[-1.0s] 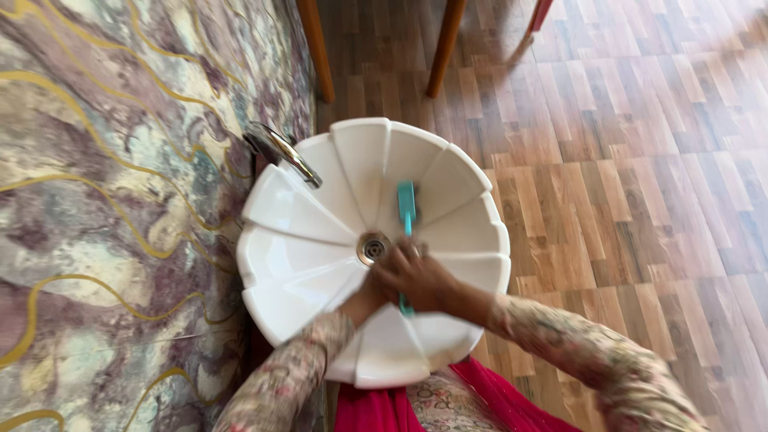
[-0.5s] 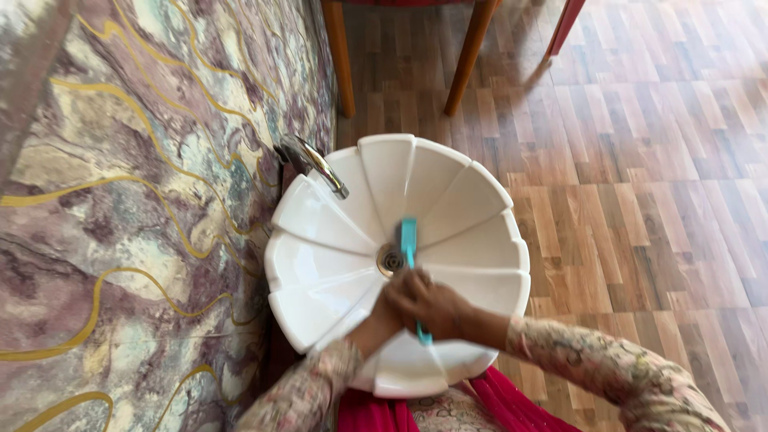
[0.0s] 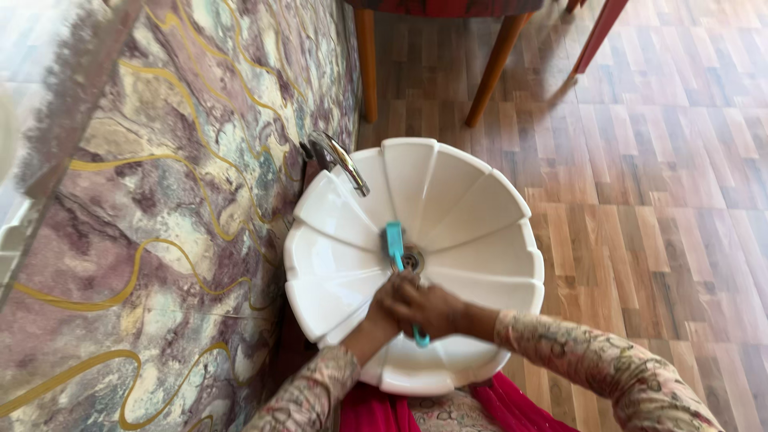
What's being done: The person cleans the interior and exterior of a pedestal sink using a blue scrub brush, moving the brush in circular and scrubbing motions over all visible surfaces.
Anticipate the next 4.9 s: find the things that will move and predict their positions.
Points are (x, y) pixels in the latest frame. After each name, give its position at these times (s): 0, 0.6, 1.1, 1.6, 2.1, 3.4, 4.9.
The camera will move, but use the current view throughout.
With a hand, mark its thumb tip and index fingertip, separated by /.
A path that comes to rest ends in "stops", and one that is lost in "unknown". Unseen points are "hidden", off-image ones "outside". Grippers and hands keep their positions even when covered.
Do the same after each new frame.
turquoise scrub brush: (401, 270) (373, 286) (351, 291) (383, 290) (404, 285) (480, 333) (433, 275)
left hand: (416, 277)/(414, 260) (399, 302)/(396, 279) (382, 311)/(376, 296) (415, 314)/(411, 294) (426, 317)/(430, 289) (481, 366)/(485, 332) (454, 306)/(456, 285)
right hand: (403, 311)/(382, 286) (391, 328)/(363, 300) (384, 332)/(355, 300) (406, 329)/(382, 292) (417, 327)/(395, 286) (479, 371)/(448, 328) (441, 313)/(429, 282)

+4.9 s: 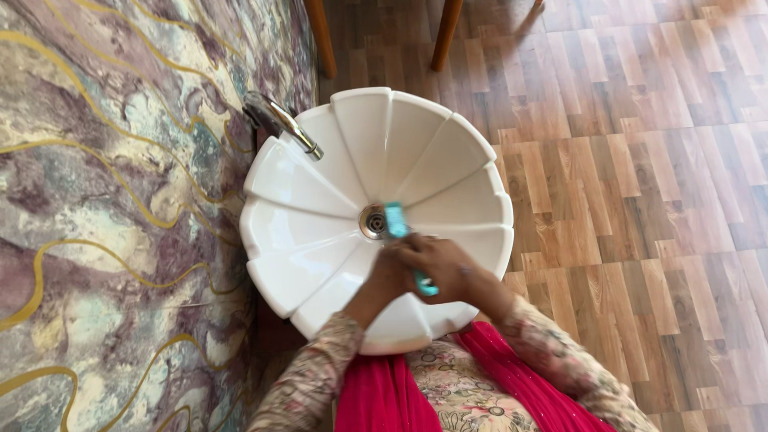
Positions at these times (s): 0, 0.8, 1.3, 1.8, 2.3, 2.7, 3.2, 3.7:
turquoise scrub brush: (404, 242) (420, 309) (403, 302) (369, 296) (357, 298) (308, 249) (314, 212) (346, 194)
left hand: (430, 271)/(431, 249) (442, 333)/(445, 303) (430, 318)/(431, 291) (404, 329)/(406, 297) (380, 317)/(385, 299) (349, 281)/(347, 259) (344, 250)/(343, 235) (371, 225)/(372, 212)
right hand: (413, 283)/(398, 251) (432, 346)/(397, 302) (420, 343)/(381, 293) (393, 334)/(362, 295) (367, 340)/(340, 302) (335, 307)/(302, 273) (326, 276)/(302, 242) (354, 252)/(332, 223)

